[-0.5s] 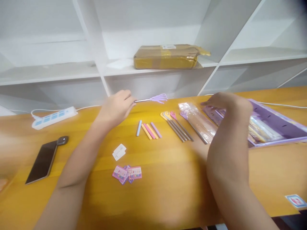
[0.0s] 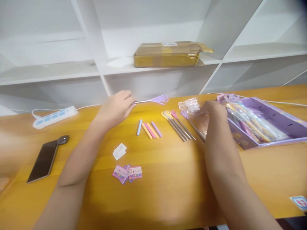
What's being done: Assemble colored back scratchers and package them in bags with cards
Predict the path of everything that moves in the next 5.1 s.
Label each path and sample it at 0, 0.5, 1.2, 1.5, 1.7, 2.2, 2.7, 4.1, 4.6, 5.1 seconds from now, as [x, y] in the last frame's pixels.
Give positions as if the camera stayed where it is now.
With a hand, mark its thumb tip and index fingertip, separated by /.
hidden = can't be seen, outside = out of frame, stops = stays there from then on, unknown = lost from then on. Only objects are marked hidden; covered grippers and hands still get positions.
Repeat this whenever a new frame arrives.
purple back scratcher: [140, 102] [141, 103] [160, 109] [159, 100] [153, 94] [177, 77] [164, 96] [154, 106] [158, 100] [161, 97]
clear plastic bag: [201, 120] [195, 110] [174, 75] [155, 61] [141, 51] [111, 35] [123, 90] [123, 85] [58, 36] [82, 55]
left hand: [133, 103]/[134, 105] [134, 104]/[135, 104] [157, 120]/[153, 123] [156, 113]/[151, 118] [155, 108]/[152, 111] [147, 101]/[144, 106] [129, 82]/[125, 93] [134, 87]/[130, 98] [137, 92]/[134, 94] [139, 92]/[135, 95]

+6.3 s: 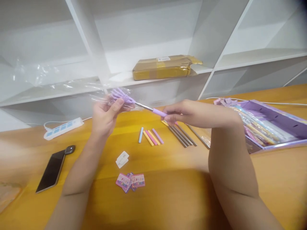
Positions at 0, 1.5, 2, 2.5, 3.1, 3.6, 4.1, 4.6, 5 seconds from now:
purple back scratcher: [142, 105] [115, 104] [115, 103] [113, 98] [117, 99] [118, 100] [123, 102] [123, 101] [120, 99]
clear plastic bag: [72, 86] [95, 97] [98, 93] [98, 89] [110, 94] [112, 94] [119, 99] [114, 94] [112, 93]
left hand: [126, 98]/[124, 99] [149, 115]/[149, 113] [151, 121]/[151, 118] [149, 119]/[148, 117] [144, 119]/[143, 119] [146, 121]/[147, 121] [148, 124]/[148, 124] [149, 130]/[147, 122] [148, 129]/[146, 122]
right hand: [164, 119]/[168, 123] [153, 118]/[158, 121] [151, 122]/[157, 122] [146, 124]/[152, 123] [157, 119]/[156, 119] [154, 121]/[155, 123] [148, 120]/[153, 121] [149, 119]/[152, 119] [145, 121]/[153, 125]

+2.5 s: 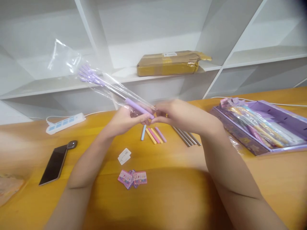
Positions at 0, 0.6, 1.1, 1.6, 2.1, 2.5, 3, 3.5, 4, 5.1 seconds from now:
purple back scratcher: [117, 93] [121, 94] [123, 95] [128, 98] [128, 96] [124, 94] [124, 95] [124, 95] [124, 94] [126, 91]
clear plastic bag: [102, 83] [114, 88] [116, 89] [124, 94] [119, 89] [116, 87] [112, 82] [110, 79] [110, 77] [112, 74]
left hand: [154, 116]/[152, 114] [149, 116]/[148, 116] [151, 118]/[152, 118] [154, 121]/[153, 121] [153, 127]/[152, 119] [153, 127]/[151, 119] [154, 130]/[154, 119] [156, 129]/[152, 119] [155, 130]/[151, 120] [154, 127]/[150, 121]
right hand: [150, 121]/[157, 121] [164, 116]/[162, 117] [160, 118]/[161, 120] [154, 117]/[158, 118] [155, 116]/[158, 117] [151, 118]/[158, 123] [149, 126]/[152, 130] [150, 125]/[149, 131] [149, 123]/[151, 130] [150, 122]/[153, 130]

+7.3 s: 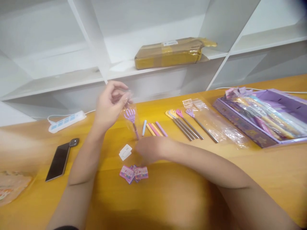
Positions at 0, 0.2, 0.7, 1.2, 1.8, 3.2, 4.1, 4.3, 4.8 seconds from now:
purple back scratcher: [134, 125] [136, 127] [136, 128] [135, 133] [136, 132] [140, 132] [140, 131] stops
clear plastic bag: [132, 119] [134, 120] [133, 121] [134, 125] [136, 123] [140, 124] stops
pink printed card: [141, 173] [142, 167] [143, 146] [146, 113] [138, 94] [135, 106] [135, 114] [133, 110] [138, 105]
left hand: [131, 93]/[126, 90] [128, 90]/[130, 93] [128, 92]/[120, 88] [131, 101]/[133, 102] [128, 96]/[132, 99] [136, 109]/[139, 98] [134, 105]/[137, 94] [132, 105]/[135, 93] [138, 113]/[139, 97]

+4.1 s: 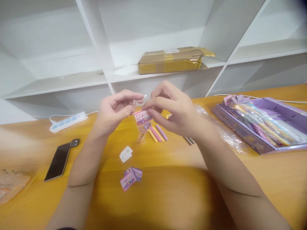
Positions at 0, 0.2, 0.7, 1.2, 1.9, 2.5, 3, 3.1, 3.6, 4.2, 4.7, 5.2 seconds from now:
purple back scratcher: [143, 132] [141, 131] [142, 130] [142, 129] [141, 130] [141, 130] [142, 130] [141, 130] [140, 129] [140, 128] stops
pink printed card: [143, 116] [141, 113] [144, 109] [142, 107] [143, 108] [142, 110] [143, 109] [142, 110] [140, 108] [138, 109] [137, 108] [134, 110]
left hand: [139, 108]/[142, 97] [137, 108]/[140, 97] [142, 115]/[143, 101] [147, 119]/[145, 113] [145, 113]/[139, 115] [142, 113]/[137, 117] [141, 113]/[139, 116] [140, 113]/[139, 116] [138, 112]/[137, 115] [140, 116]/[138, 114] [139, 114]/[137, 115] [137, 117]/[136, 117]
right hand: [151, 111]/[145, 110] [145, 116]/[144, 96] [146, 110]/[147, 105] [146, 111]/[147, 112] [142, 114]/[147, 106] [144, 114]/[149, 114] [150, 113]/[153, 114] [151, 113]/[153, 114] [147, 116]/[151, 114] [141, 123]/[140, 123] [141, 126]/[140, 126] [136, 134]/[140, 136]

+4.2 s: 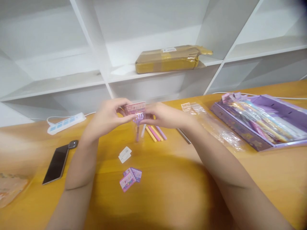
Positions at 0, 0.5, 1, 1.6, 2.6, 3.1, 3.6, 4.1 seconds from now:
purple back scratcher: [138, 128] [138, 127] [138, 127] [137, 116] hidden hidden hidden hidden
clear plastic bag: [138, 123] [138, 122] [137, 123] [133, 112] hidden hidden hidden hidden
pink printed card: [136, 109] [135, 108] [131, 111] [118, 99] hidden hidden hidden hidden
left hand: [138, 116]/[135, 114] [136, 115]/[135, 115] [135, 117]/[134, 117] [129, 106]/[124, 104] [124, 105]/[128, 96] [127, 106]/[129, 99] [136, 110]/[138, 106] [145, 121]/[147, 123]
right hand: [139, 123]/[138, 123] [139, 126]/[139, 126] [135, 135]/[138, 136] [143, 125]/[143, 124] unknown

